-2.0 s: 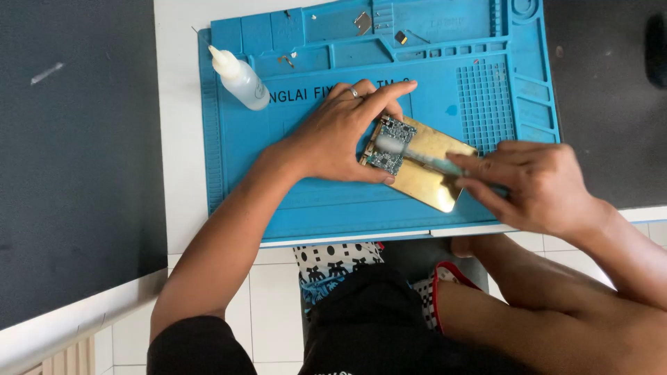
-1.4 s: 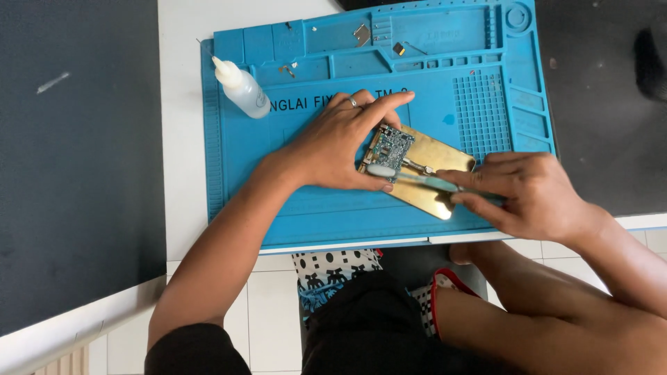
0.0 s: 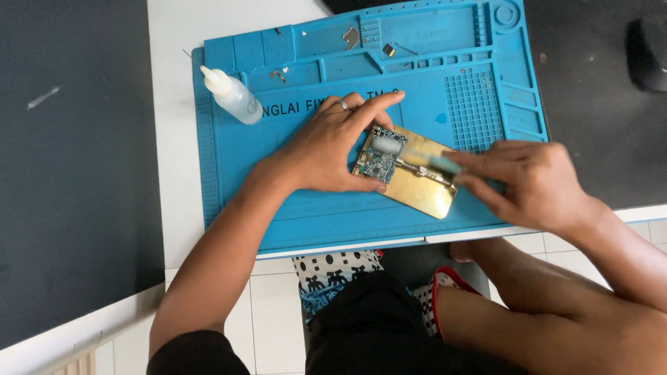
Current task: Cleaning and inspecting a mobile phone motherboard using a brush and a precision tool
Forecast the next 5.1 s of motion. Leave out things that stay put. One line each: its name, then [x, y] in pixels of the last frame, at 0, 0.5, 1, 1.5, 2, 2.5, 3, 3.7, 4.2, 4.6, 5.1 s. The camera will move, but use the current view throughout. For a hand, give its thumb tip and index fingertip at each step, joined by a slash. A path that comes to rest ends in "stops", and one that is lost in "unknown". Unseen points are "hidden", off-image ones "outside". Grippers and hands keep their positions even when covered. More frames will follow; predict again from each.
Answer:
light green and white toothbrush: [442, 164] [435, 184] [435, 187] [435, 180] [444, 162] [447, 155] [450, 154] [444, 163] [437, 184] [447, 158] [448, 151]
right hand: [461, 181]/[448, 155] [456, 200]/[435, 172] [455, 204]/[433, 176] [454, 199]/[437, 171] [461, 181]/[450, 152] [466, 174]/[456, 145] [467, 170]/[458, 143] [462, 179]/[450, 152] [457, 200]/[434, 174] [465, 175]/[454, 147] [468, 166]/[460, 140]

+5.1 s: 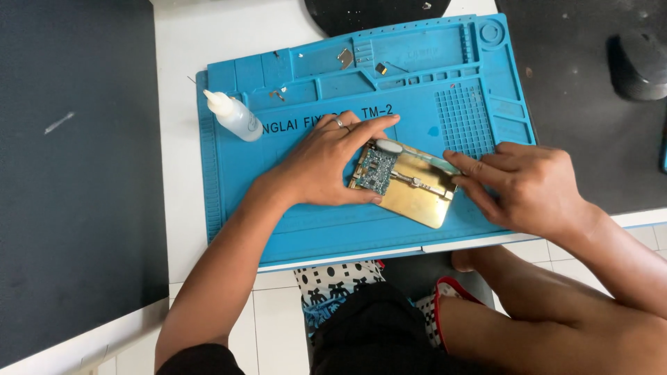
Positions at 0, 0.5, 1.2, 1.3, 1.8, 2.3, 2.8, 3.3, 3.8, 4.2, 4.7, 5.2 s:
light green and white toothbrush: [440, 164] [441, 164] [433, 202] [443, 165] [442, 171] [444, 164] [442, 151] [413, 129] [420, 127] [422, 123] [433, 116] [429, 117]
right hand: [459, 177]/[451, 153] [459, 175]/[451, 152] [453, 219]/[429, 191] [462, 183]/[453, 154] [466, 188]/[451, 159] [472, 188]/[455, 153] [490, 139]/[449, 133] [448, 115]/[403, 120] [456, 105]/[412, 120] [458, 104]/[415, 116] [472, 95]/[427, 102] [470, 96]/[427, 101]

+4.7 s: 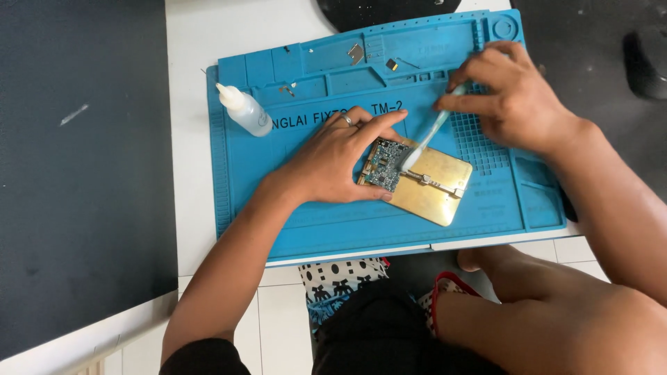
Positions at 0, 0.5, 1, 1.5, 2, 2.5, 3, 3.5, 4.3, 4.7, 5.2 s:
light green and white toothbrush: [443, 115] [439, 115] [426, 131] [442, 103] [421, 130] [434, 102] [414, 133] [433, 105] [424, 120] [438, 102] [416, 131]
right hand: [483, 94]/[438, 100] [480, 95]/[437, 99] [464, 120]/[422, 120] [484, 95]/[439, 87] [447, 115]/[415, 121] [468, 88]/[432, 86] [420, 115]/[408, 121] [464, 91]/[432, 89] [455, 108]/[416, 110] [473, 89]/[435, 86] [431, 124]/[412, 122]

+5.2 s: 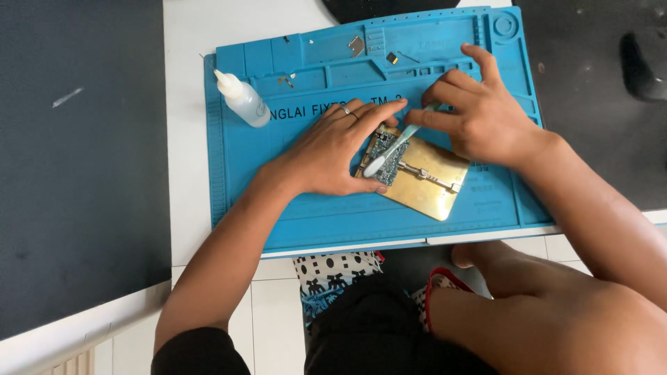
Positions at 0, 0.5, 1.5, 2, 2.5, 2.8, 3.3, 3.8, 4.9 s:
light green and white toothbrush: [415, 125] [439, 94] [438, 98] [418, 125] [432, 106] [437, 100] [419, 121] [434, 105] [419, 126]
right hand: [429, 118]/[411, 115] [473, 82]/[439, 79] [475, 82]/[440, 81] [441, 101]/[417, 109] [470, 100]/[433, 91] [474, 89]/[437, 84] [447, 103]/[417, 106] [465, 90]/[435, 86] [441, 103]/[416, 112]

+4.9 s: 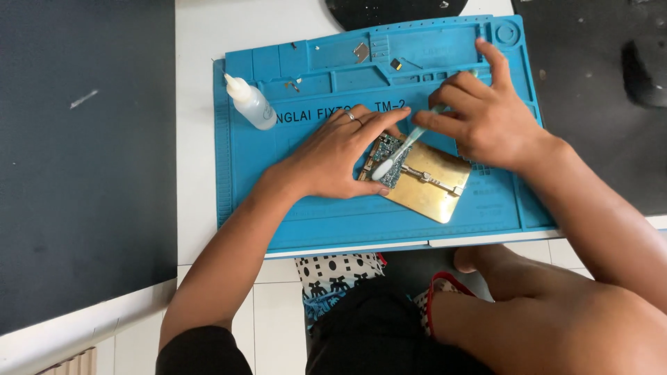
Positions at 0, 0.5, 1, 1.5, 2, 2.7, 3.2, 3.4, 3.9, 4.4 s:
light green and white toothbrush: [422, 128] [436, 101] [422, 116] [432, 108] [425, 112] [434, 95] [417, 130] [435, 111] [433, 113] [426, 124]
right hand: [444, 106]/[419, 114] [473, 97]/[434, 84] [463, 100]/[420, 97] [475, 97]/[432, 89] [467, 101]/[421, 96] [473, 87]/[435, 80] [461, 109]/[412, 116] [480, 99]/[433, 94] [476, 105]/[429, 102] [472, 111]/[418, 110]

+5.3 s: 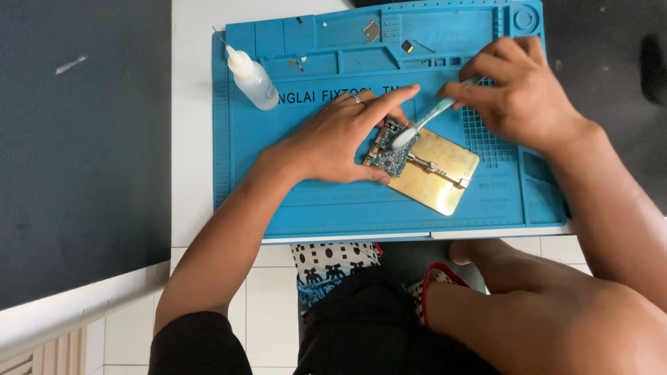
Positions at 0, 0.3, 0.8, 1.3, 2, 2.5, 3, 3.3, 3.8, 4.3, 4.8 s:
light green and white toothbrush: [446, 103] [442, 108] [433, 112] [451, 98] [437, 116] [451, 98] [439, 110] [446, 104] [448, 98] [435, 118] [452, 96]
right hand: [455, 101]/[444, 91] [458, 97]/[439, 92] [475, 99]/[431, 99] [496, 80]/[450, 79] [475, 92]/[435, 99] [494, 78]/[448, 82] [481, 86]/[436, 93] [491, 82]/[442, 87] [492, 81]/[446, 83] [482, 95]/[431, 104] [492, 86]/[448, 83]

